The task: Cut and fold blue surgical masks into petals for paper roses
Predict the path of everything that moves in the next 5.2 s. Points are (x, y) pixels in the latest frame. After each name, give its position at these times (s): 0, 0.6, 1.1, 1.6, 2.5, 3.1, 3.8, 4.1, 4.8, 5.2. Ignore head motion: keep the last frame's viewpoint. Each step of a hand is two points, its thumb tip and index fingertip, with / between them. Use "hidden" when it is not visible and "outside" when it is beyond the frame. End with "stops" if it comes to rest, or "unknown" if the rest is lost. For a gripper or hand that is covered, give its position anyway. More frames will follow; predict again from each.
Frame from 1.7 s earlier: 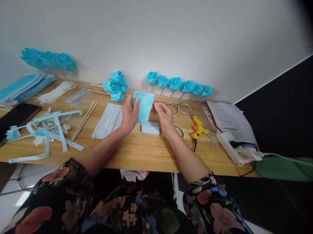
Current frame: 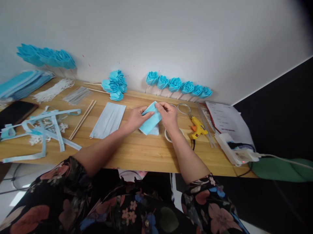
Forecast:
light blue mask fabric piece: (151, 118) (159, 106) (159, 107) (158, 108) (144, 103) (140, 105) (147, 111) (149, 116) (161, 107) (161, 106)
left hand: (154, 112)/(150, 116) (150, 107)/(145, 114) (152, 108)/(150, 111) (144, 102)/(147, 107) (142, 95)/(143, 98) (137, 94)/(133, 103) (144, 101)/(142, 107) (149, 106)/(145, 112) (150, 109)/(145, 113) (150, 109)/(145, 113)
right hand: (156, 104)/(155, 108) (174, 96)/(170, 98) (173, 97)/(170, 99) (171, 97)/(168, 101) (146, 113)/(146, 113) (142, 115)/(146, 120) (151, 106)/(153, 114) (157, 103)/(154, 107) (176, 95)/(172, 100) (175, 95)/(172, 99)

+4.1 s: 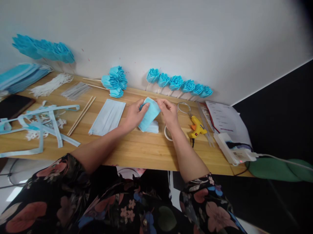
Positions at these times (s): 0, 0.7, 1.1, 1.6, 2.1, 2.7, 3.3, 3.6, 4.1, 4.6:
light blue mask fabric piece: (149, 114) (162, 105) (161, 104) (161, 102) (159, 103) (163, 110) (155, 109) (151, 106) (140, 100) (145, 106)
left hand: (149, 103)/(145, 109) (151, 107)/(146, 111) (151, 107)/(145, 111) (150, 105)/(146, 108) (151, 103)/(146, 106) (157, 114)/(152, 116) (153, 106)/(153, 97) (153, 104)/(151, 106) (141, 93)/(139, 98) (143, 99)/(142, 103)
right hand: (158, 101)/(155, 105) (177, 93)/(173, 98) (177, 93)/(173, 97) (177, 94)/(172, 98) (176, 95)/(172, 98) (177, 94)/(172, 100) (161, 101)/(158, 105) (156, 103)/(157, 97) (141, 112)/(150, 118) (147, 108)/(148, 116)

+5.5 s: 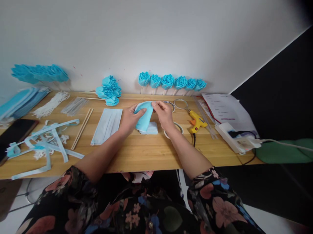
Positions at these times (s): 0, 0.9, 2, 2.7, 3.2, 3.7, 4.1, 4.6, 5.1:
light blue mask fabric piece: (144, 116) (147, 121) (151, 108) (140, 114) (134, 109) (141, 115) (145, 116) (152, 105) (152, 105)
left hand: (147, 109)/(145, 109) (151, 116)/(149, 116) (153, 120)/(148, 119) (143, 104)/(140, 107) (133, 98)/(131, 102) (142, 105)/(140, 107) (149, 111)/(147, 111) (148, 113)/(143, 117) (147, 112)/(142, 108)
right hand: (151, 103)/(152, 110) (153, 102)/(150, 106) (158, 99)/(158, 104) (143, 111)/(150, 117) (140, 118)/(146, 123) (148, 106)/(150, 113) (151, 104)/(151, 108) (165, 95)/(164, 101) (164, 97)/(162, 101)

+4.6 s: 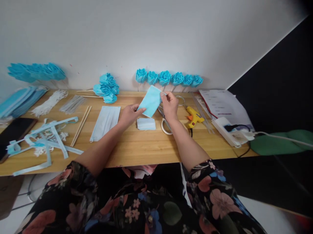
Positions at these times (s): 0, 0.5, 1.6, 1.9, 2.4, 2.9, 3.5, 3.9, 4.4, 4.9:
light blue mask fabric piece: (150, 101) (150, 101) (132, 103) stops
left hand: (146, 109)/(141, 113) (145, 108)/(140, 105) (130, 93)/(129, 98) stops
right hand: (162, 91)/(161, 97) (161, 93)/(160, 97) (139, 113)/(148, 117) (138, 114)/(148, 118) (136, 115)/(146, 120) (137, 114)/(147, 119) (137, 115)/(145, 118) (137, 114)/(146, 118) stops

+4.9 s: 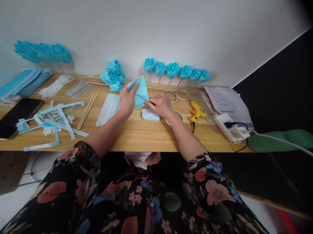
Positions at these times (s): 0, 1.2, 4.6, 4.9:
light blue mask fabric piece: (139, 92) (142, 91) (176, 76) (163, 85)
right hand: (144, 103)/(152, 108) (144, 102)/(154, 108) (185, 78)/(188, 68) (171, 79)/(170, 76)

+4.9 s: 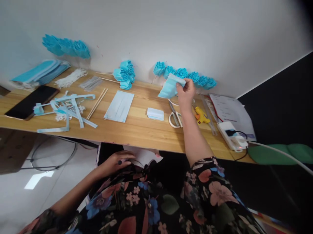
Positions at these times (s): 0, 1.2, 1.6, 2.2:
light blue mask fabric piece: (171, 86) (187, 83) (170, 88) (171, 78)
pink marker pen: (123, 161) (119, 139) (132, 125) (133, 119)
left hand: (132, 162)/(136, 158) (123, 139)/(136, 141) (140, 127)/(151, 131) (146, 122)/(153, 120)
right hand: (180, 81)/(178, 79) (189, 83)/(198, 76) (179, 84)/(182, 76) (169, 73)/(170, 62)

